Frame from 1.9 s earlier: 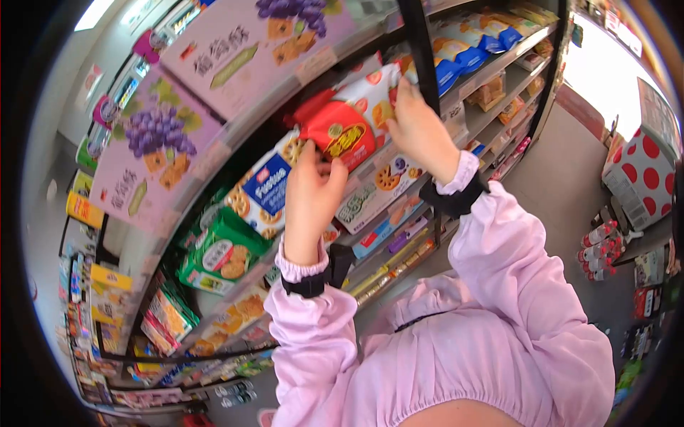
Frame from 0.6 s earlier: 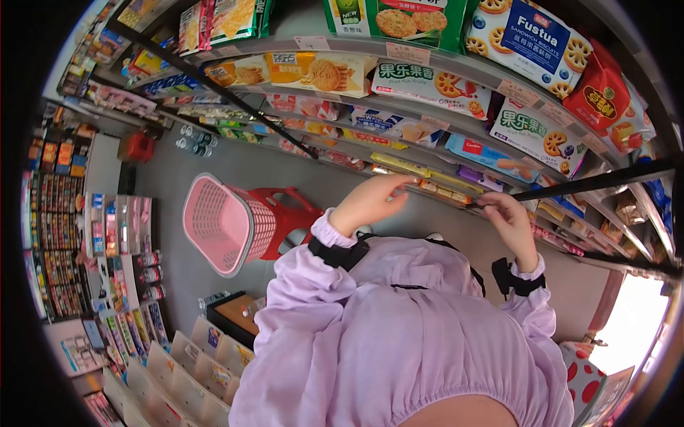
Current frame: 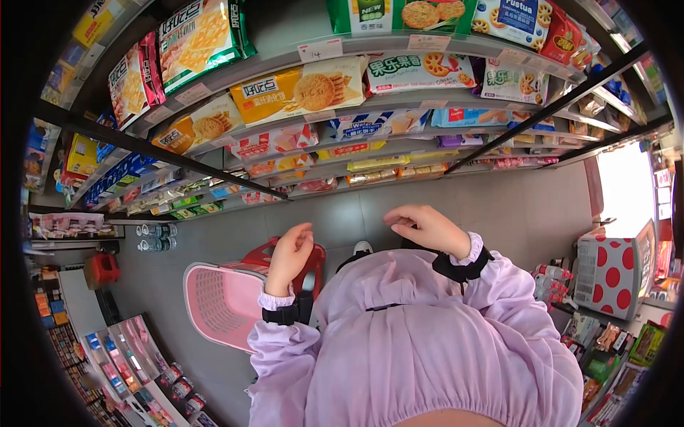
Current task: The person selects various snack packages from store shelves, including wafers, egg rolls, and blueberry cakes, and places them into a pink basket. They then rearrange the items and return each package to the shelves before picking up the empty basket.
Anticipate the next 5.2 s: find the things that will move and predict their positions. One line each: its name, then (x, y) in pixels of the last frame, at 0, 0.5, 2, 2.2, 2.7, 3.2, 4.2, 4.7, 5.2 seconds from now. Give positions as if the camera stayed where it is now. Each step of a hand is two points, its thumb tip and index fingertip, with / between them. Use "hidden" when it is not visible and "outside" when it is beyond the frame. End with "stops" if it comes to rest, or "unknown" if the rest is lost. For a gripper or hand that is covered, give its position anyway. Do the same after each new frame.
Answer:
orange and white wafer pack: (280, 164) (280, 164) (279, 165) (278, 165) (279, 168) (295, 214) (224, 306) (239, 301) (248, 296)
left hand: (312, 238)/(310, 224) (328, 257)/(327, 246) (261, 174)/(244, 170) (261, 175)/(245, 168) (260, 176)/(248, 170) (272, 231)/(266, 220) (243, 335)/(245, 332) (258, 326)/(258, 326) (259, 318)/(262, 317)
right hand: (398, 226)/(391, 218) (379, 237)/(372, 233) (309, 164)/(311, 154) (306, 163)/(307, 156) (306, 162)/(309, 157) (331, 215)/(334, 213) (224, 295)/(222, 290) (241, 292)/(230, 281) (253, 298)/(252, 289)

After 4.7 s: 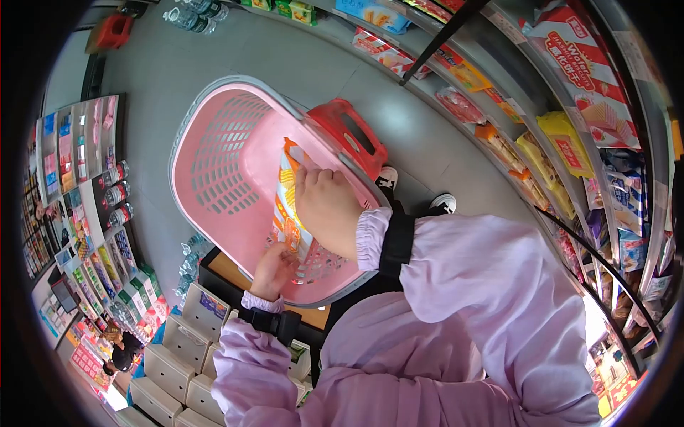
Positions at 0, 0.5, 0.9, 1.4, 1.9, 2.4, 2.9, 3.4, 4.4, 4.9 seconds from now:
orange and white wafer pack: (291, 203) (298, 187) (307, 186) (305, 189) (315, 171) hidden hidden hidden hidden (303, 208)
yellow egg roll pack: (566, 145) (566, 145) (566, 145) (566, 145) (566, 145) (566, 145) (569, 156) (564, 153) (567, 188) (513, 241)
left hand: (287, 245)/(287, 246) (285, 219)/(288, 217) (297, 219)/(300, 213) (292, 217)/(297, 217) (288, 223)/(289, 218) (514, 214)/(525, 195) (562, 141)/(554, 123) (560, 132)/(556, 120) (564, 183)/(561, 163) (474, 267)/(465, 236)
right hand: (321, 203)/(310, 168) (321, 213)/(327, 194) (314, 211)/(320, 199) (304, 200)/(310, 193) (300, 209)/(303, 205) (526, 231)/(526, 214) (580, 188)/(585, 182) (577, 173)/(577, 166) (576, 211)/(574, 220) (548, 249)/(552, 248)

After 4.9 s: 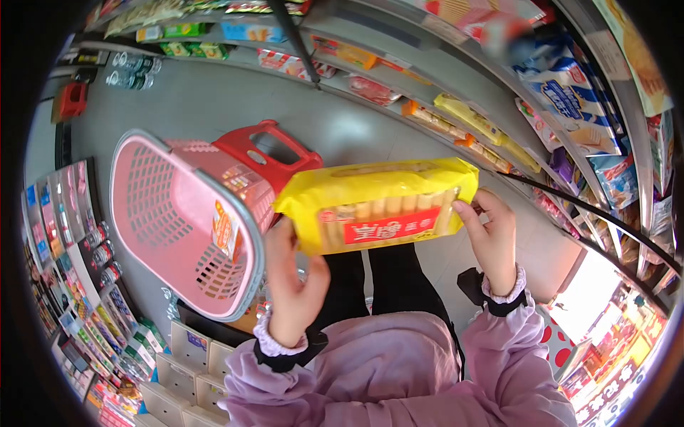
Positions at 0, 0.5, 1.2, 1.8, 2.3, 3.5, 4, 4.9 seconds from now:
yellow egg roll pack: (376, 207) (167, 254) (169, 206) (191, 196) stops
pink strawberry biscuit pack: (538, 124) (538, 124) (538, 124) (538, 124) (538, 124) hidden hidden (531, 169)
left hand: (320, 251)/(296, 215) (162, 295)/(158, 275) (171, 227)/(174, 218) (184, 218)/(188, 213) (162, 223)/(163, 208) (517, 117)/(510, 102) (521, 105)/(515, 93) (514, 168)/(519, 152)
right hand: (455, 206)/(466, 203) (174, 246)/(182, 236) (177, 185)/(176, 170) (198, 177)/(205, 159) (179, 237)/(177, 224) (556, 151)/(566, 146) (551, 143)/(556, 133) (531, 197)/(545, 187)

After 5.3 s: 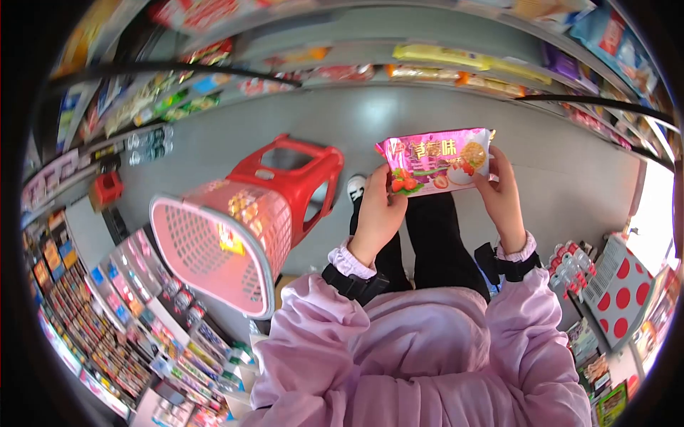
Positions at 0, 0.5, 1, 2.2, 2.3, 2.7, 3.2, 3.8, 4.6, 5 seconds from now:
pink strawberry biscuit pack: (436, 162) (211, 239) (220, 255) (254, 249) stops
purple blueberry cake pack: (570, 67) (570, 67) (570, 67) (570, 67) (570, 67) (570, 67) (570, 67) (564, 68) (573, 87) (536, 126)
left hand: (395, 192)/(391, 163) (218, 284)/(199, 259) (226, 284)/(227, 275) (205, 262)/(205, 246) (191, 253)/(192, 232) (330, 170)/(344, 141) (541, 79)/(541, 69) (561, 59)/(557, 55) (557, 89)/(552, 75) (506, 140)/(500, 107)
right hand: (475, 175)/(487, 146) (241, 264)/(209, 225) (215, 251)/(216, 239) (192, 256)/(194, 247) (196, 238)/(195, 223) (493, 144)/(485, 130) (590, 95)/(594, 95) (579, 76)/(588, 78) (590, 108)/(597, 106) (558, 162)/(569, 151)

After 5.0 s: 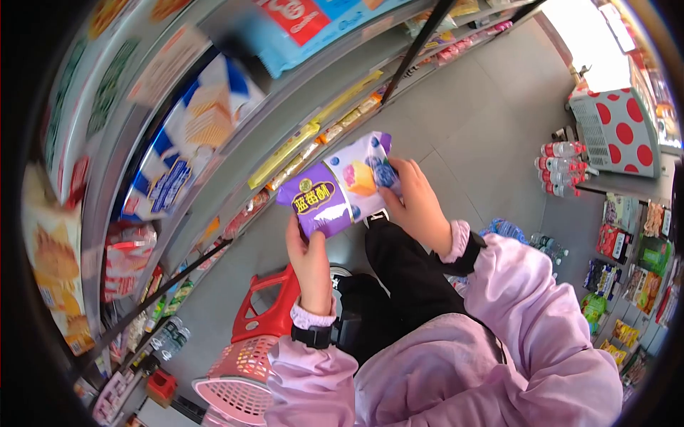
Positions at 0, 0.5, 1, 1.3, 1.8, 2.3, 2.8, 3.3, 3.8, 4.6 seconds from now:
purple blueberry cake pack: (339, 185) (258, 332) (227, 401) (235, 406) (237, 383) stops
left hand: (318, 232)/(299, 205) (277, 365)/(252, 347) (259, 418)/(244, 410) (258, 418)/(253, 411) (250, 395)/(251, 389) (248, 391)/(249, 389) (248, 392)/(250, 391) (224, 417)/(214, 408) (264, 343)/(260, 329) (310, 201)/(308, 194)
right hand: (386, 190)/(392, 164) (284, 336)/(269, 318) (234, 406)/(215, 398) (239, 407)/(227, 402) (233, 379)/(227, 374) (229, 379)/(222, 374) (232, 377)/(224, 368) (232, 414)/(226, 409) (342, 316)/(331, 307) (369, 192)/(364, 189)

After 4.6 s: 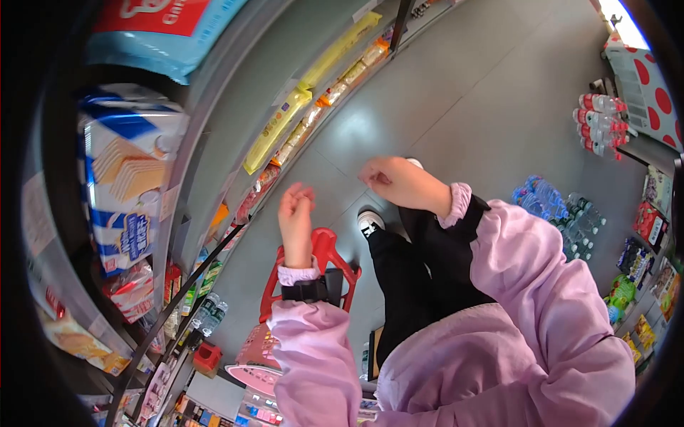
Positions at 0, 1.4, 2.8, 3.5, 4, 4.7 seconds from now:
pale yellow nut sachima bag: (277, 130) (271, 128) (289, 284) (259, 393) (278, 382) (281, 368)
left hand: (303, 195)/(302, 184) (237, 160)/(236, 157) (308, 335)/(305, 322) (290, 416)/(288, 408) (298, 398)/(300, 391) (301, 380)/(301, 374)
right hand: (370, 180)/(364, 176) (293, 108)/(299, 93) (318, 266)/(318, 251) (260, 403)/(249, 392) (275, 383)/(257, 371) (274, 372)/(266, 360)

